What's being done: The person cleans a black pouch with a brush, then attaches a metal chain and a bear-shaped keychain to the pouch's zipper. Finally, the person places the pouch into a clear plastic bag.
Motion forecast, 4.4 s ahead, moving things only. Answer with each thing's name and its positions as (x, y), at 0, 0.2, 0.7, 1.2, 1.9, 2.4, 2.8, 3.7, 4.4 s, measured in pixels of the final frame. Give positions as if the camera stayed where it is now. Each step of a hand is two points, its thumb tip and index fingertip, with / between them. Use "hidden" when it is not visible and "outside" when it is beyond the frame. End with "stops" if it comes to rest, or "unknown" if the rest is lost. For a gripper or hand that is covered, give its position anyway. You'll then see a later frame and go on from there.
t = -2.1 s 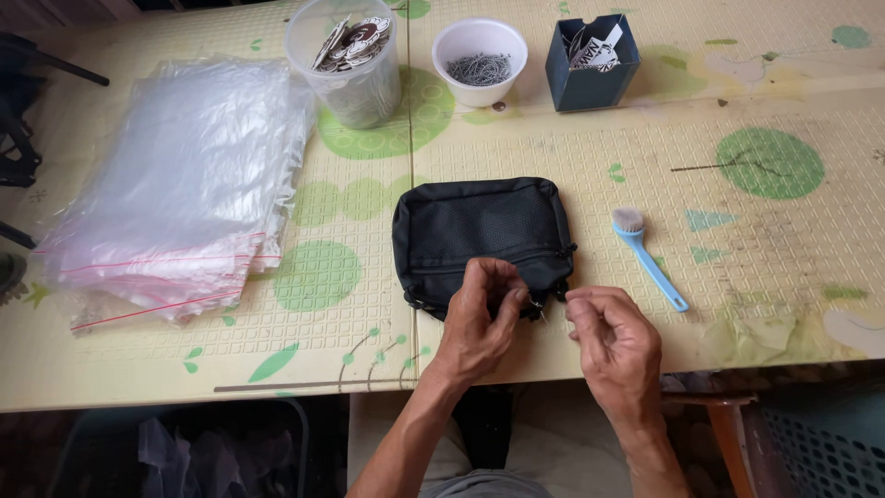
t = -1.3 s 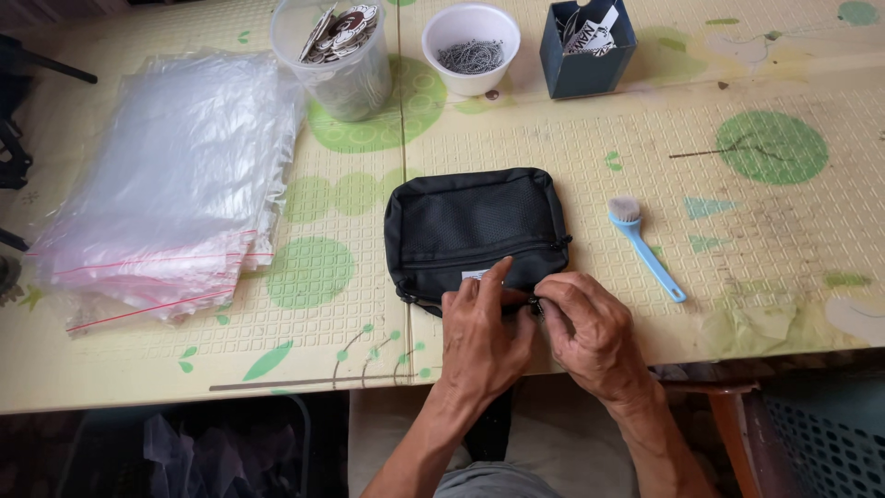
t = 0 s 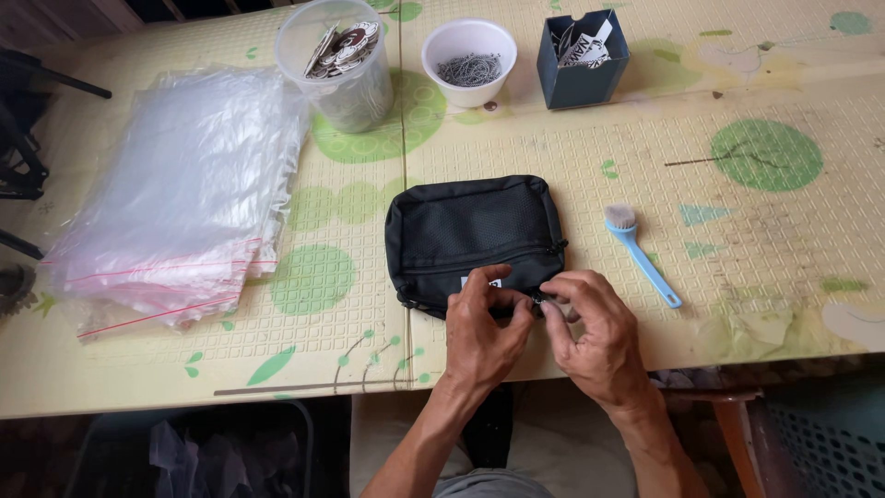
small metal chain: (539, 299) (538, 300) (540, 294) (524, 295) (526, 287) (522, 284) stops
left hand: (527, 308)/(512, 269) (526, 308)/(513, 272) (521, 305)/(510, 274) (514, 295)/(504, 274) (522, 283)/(503, 262) (518, 283)/(502, 267) (518, 280)/(503, 266) (513, 279)/(504, 270) (299, 55)/(295, 28)
right hand: (548, 299)/(541, 290) (547, 293)/(538, 289) (549, 289)/(546, 284) (530, 293)/(529, 290) (529, 287)/(529, 291) stops

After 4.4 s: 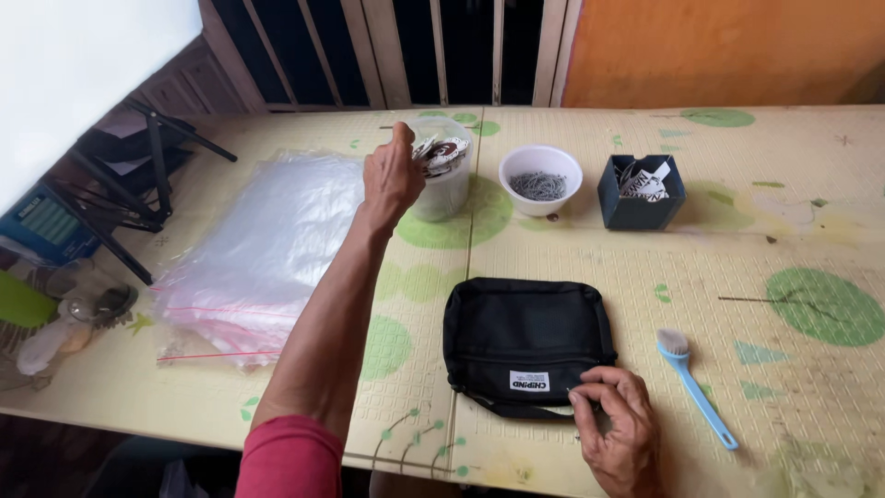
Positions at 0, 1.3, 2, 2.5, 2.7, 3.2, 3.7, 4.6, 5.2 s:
bear-shaped keychain tag: hidden hidden hidden (413, 147) (406, 135) (465, 220) (537, 352) (564, 388) (567, 395)
left hand: (404, 161)/(407, 142) (397, 161)/(394, 143) (393, 146)/(394, 150) (392, 148)/(397, 139) (379, 147)/(387, 133) (445, 229)/(432, 217) (533, 377)/(531, 361) (558, 396)/(572, 394) (563, 404)/(574, 395)

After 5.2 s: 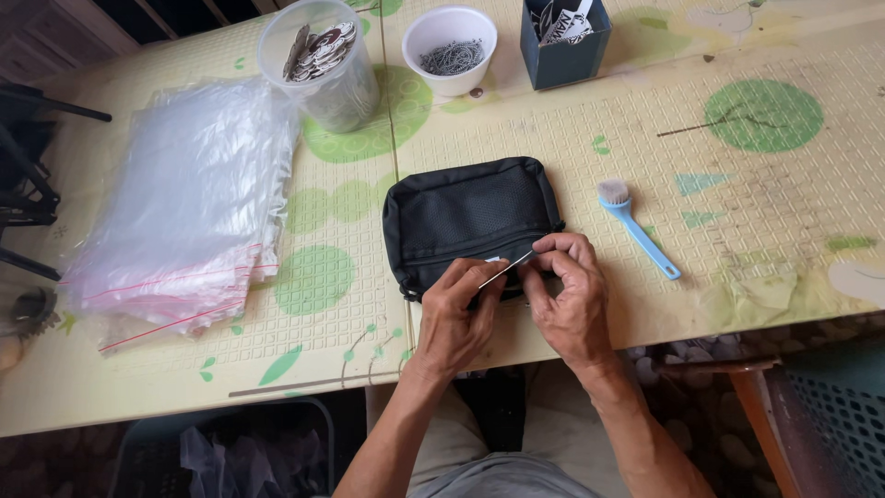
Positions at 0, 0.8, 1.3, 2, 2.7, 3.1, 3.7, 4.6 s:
bear-shaped keychain tag: (506, 268) (510, 290) (515, 289) (516, 293) (507, 290) (505, 288) (503, 288) (522, 289)
left hand: (501, 277)/(510, 265) (497, 274)/(509, 281) (511, 270)/(510, 252) (514, 271)/(519, 273) (513, 278)/(513, 266) (506, 276)/(509, 260) (509, 277)/(510, 260) (522, 273)/(522, 258)
right hand: (525, 264)/(530, 275) (530, 267)/(528, 274) (537, 271)/(530, 268) (549, 323)/(548, 303) (547, 284)/(556, 275) (550, 277)/(548, 276) (541, 280)/(542, 283) (552, 267)/(560, 261)

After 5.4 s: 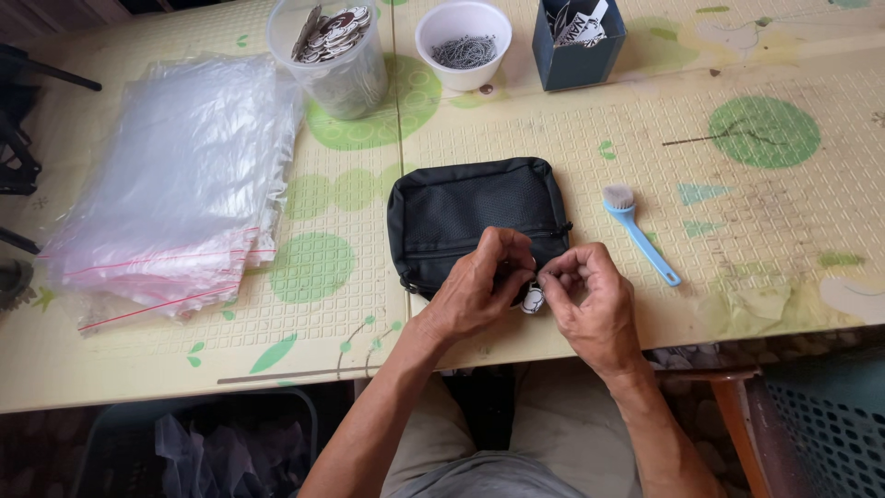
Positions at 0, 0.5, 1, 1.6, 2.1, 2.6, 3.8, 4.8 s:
left hand: (528, 275)/(525, 254) (525, 274)/(524, 256) (525, 274)/(522, 254) (526, 270)/(518, 244) (527, 271)/(517, 247) (531, 270)/(530, 261) (525, 283)/(519, 253) (523, 271)/(529, 273)
right hand: (546, 275)/(556, 270) (535, 272)/(560, 274) (539, 273)/(561, 266) (539, 280)/(558, 262) (536, 282)/(559, 263) (543, 280)/(557, 260) (542, 308)/(540, 285) (540, 279)/(532, 266)

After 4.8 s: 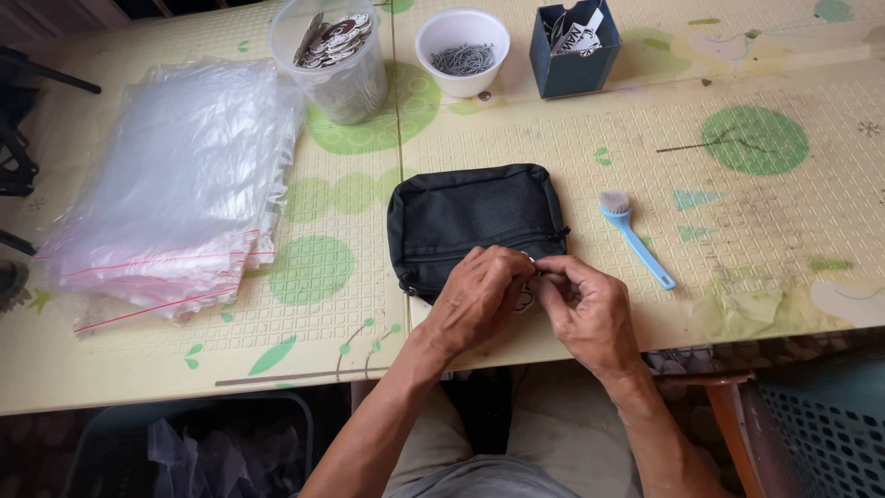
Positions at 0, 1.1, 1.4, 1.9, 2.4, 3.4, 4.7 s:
bear-shaped keychain tag: (523, 284) (509, 270) (514, 271) (516, 271) (518, 274) (510, 263) (508, 266)
small metal chain: (536, 270) (535, 280) (533, 279) (535, 290) (528, 304) (527, 287) (532, 282)
left hand: (522, 273)/(528, 275) (523, 307)/(526, 285) (526, 295)/(529, 286) (527, 280)/(523, 278) stops
right hand: (538, 282)/(530, 269) (540, 278)/(538, 281) (539, 279)/(536, 282) (551, 280)/(549, 272) (532, 323)/(532, 312) (533, 288)/(530, 294) (539, 275)/(530, 277)

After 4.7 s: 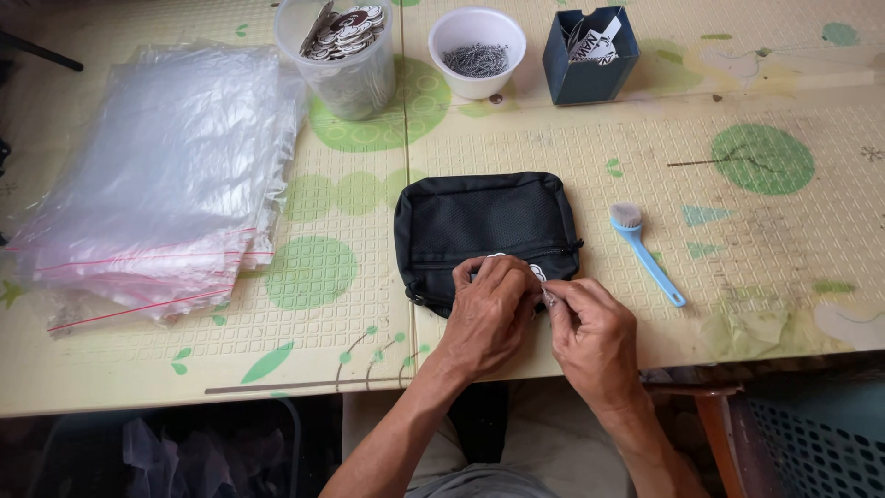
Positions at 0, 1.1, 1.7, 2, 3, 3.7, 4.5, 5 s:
small metal chain: (545, 295) (538, 296) (531, 296) (535, 300) (537, 297) (542, 299) (534, 312) hidden
left hand: (537, 295)/(532, 297) (525, 294)/(531, 292) (515, 298)/(525, 286) (522, 306)/(521, 293) (528, 297)/(523, 281) (512, 287)/(507, 271) (497, 284)/(505, 280) (465, 266)/(469, 248)
right hand: (553, 288)/(542, 290) (554, 298)/(550, 296) (548, 303)/(543, 299) (549, 299)/(541, 299) (550, 299)/(539, 303) (549, 301)/(550, 295) (543, 316)/(543, 310) (517, 299)/(531, 272)

